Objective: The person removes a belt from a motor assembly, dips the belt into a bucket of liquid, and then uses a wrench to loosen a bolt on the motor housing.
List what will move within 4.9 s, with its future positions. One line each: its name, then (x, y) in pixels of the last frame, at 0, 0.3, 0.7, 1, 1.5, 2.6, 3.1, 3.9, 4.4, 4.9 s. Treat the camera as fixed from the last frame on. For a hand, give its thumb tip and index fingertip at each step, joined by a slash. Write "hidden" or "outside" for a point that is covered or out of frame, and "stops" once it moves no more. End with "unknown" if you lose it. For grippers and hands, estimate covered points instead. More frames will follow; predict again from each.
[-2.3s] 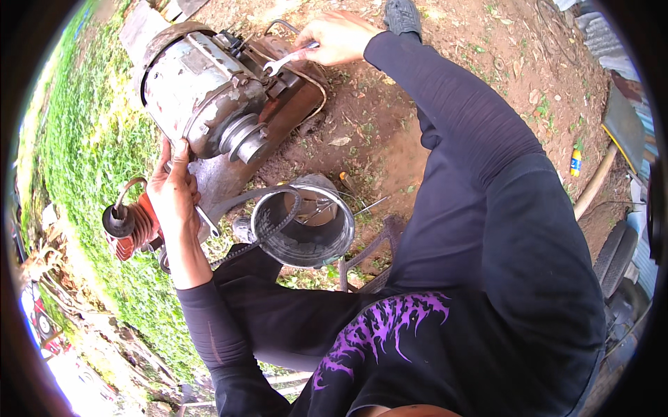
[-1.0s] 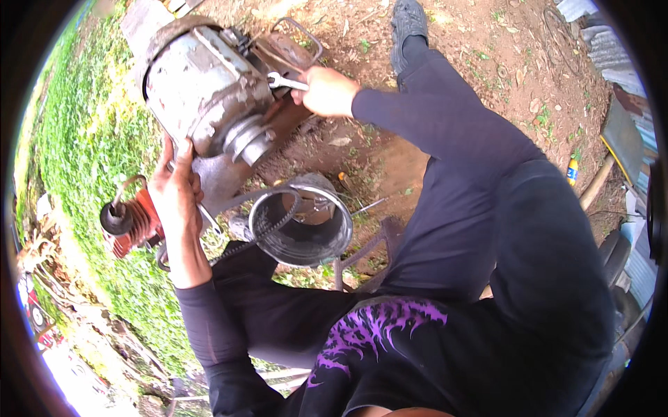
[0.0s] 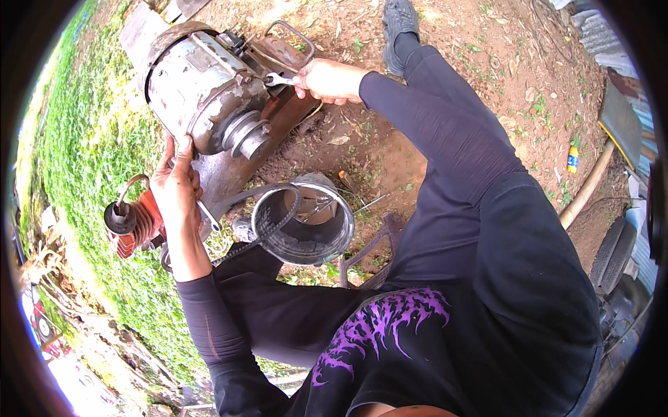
silver open-end wrench: (288, 80) (283, 81) (285, 86) (286, 89) (283, 85) (282, 81) (284, 79) (279, 66) (267, 41) (291, 87)
silver combination wrench: (208, 214) (207, 215) (205, 214) (205, 212) hidden hidden (164, 180) (160, 152) stops
left hand: (185, 140)/(176, 132) (185, 139)/(176, 131) (189, 140)/(184, 134) (191, 140)/(186, 133) (209, 121)/(175, 106) (218, 105)/(184, 104) (213, 78)/(169, 83) (234, 67)/(204, 58) (235, 66)/(203, 59) (230, 62)/(202, 58)
right hand: (295, 82)/(304, 97) (288, 81)/(302, 96) (289, 87)/(300, 103) (292, 90)/(297, 108) (290, 91)/(302, 104) (289, 90)/(308, 90) (292, 84)/(302, 79) (296, 58)/(304, 41) (287, 29)/(289, 22) (304, 97)/(299, 85)

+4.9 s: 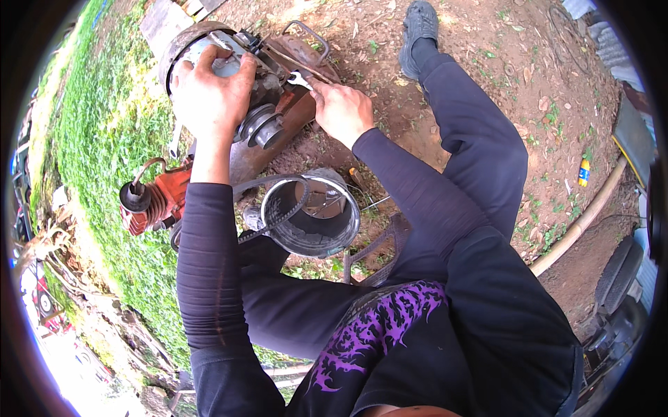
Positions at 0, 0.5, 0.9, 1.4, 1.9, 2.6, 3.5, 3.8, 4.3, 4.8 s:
silver open-end wrench: (306, 84) (292, 88) (295, 85) (275, 37) (304, 83) (296, 73) (296, 89) (297, 81) (296, 57) (300, 88)
right hand: (317, 94)/(313, 83) (296, 103)/(295, 85) (309, 101)/(299, 78) (285, 34)/(284, 27) (321, 92)/(317, 90) (315, 71)/(317, 70) (307, 102)/(306, 93) (309, 87)/(305, 89) (312, 34)/(317, 28) (310, 98)/(315, 99)

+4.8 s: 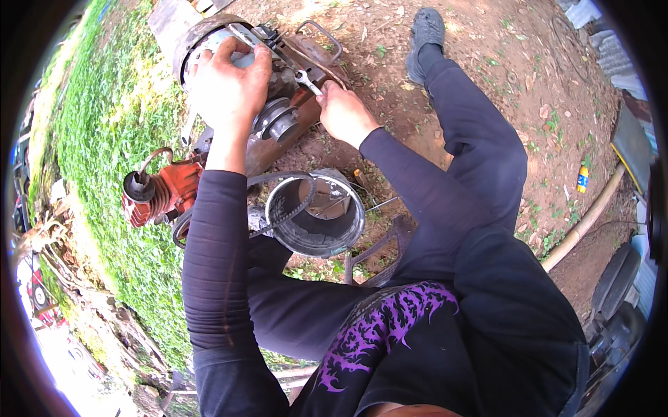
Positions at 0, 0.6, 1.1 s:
silver open-end wrench: (312, 87) (307, 58) (318, 83)
right hand: (321, 97)/(326, 98) (311, 38)/(323, 39) (331, 91)/(334, 92)

